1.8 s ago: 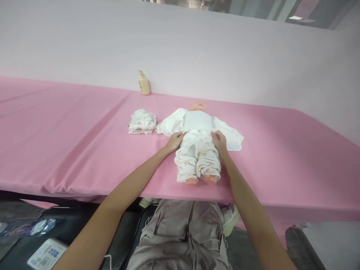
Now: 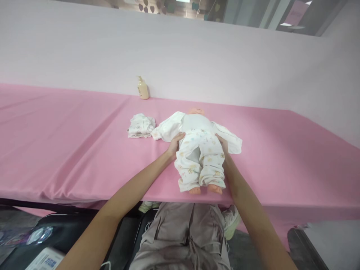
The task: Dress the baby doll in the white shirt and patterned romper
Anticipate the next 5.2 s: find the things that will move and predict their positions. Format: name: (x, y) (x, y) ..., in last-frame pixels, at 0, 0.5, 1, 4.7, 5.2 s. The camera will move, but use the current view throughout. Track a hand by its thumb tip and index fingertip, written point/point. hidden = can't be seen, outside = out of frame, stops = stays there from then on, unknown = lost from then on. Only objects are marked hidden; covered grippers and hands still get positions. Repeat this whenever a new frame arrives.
patterned romper pants: (200, 157) (199, 158) (196, 159) hidden (193, 164)

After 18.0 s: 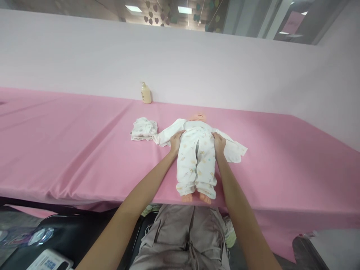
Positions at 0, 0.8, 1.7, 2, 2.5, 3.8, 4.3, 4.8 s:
left hand: (182, 133)/(186, 131) (182, 133)/(186, 132) (182, 134)/(186, 132) (181, 134)/(184, 131) (164, 132)/(164, 130) (197, 122)/(197, 124) (196, 123)/(197, 122) (198, 123)/(200, 122)
right hand: (216, 133)/(211, 134) (225, 140)/(225, 138) (212, 124)/(211, 125) (195, 128)/(194, 127) (197, 129)/(199, 127) (203, 124)/(199, 131) (202, 124)/(200, 124) (205, 124)/(201, 125)

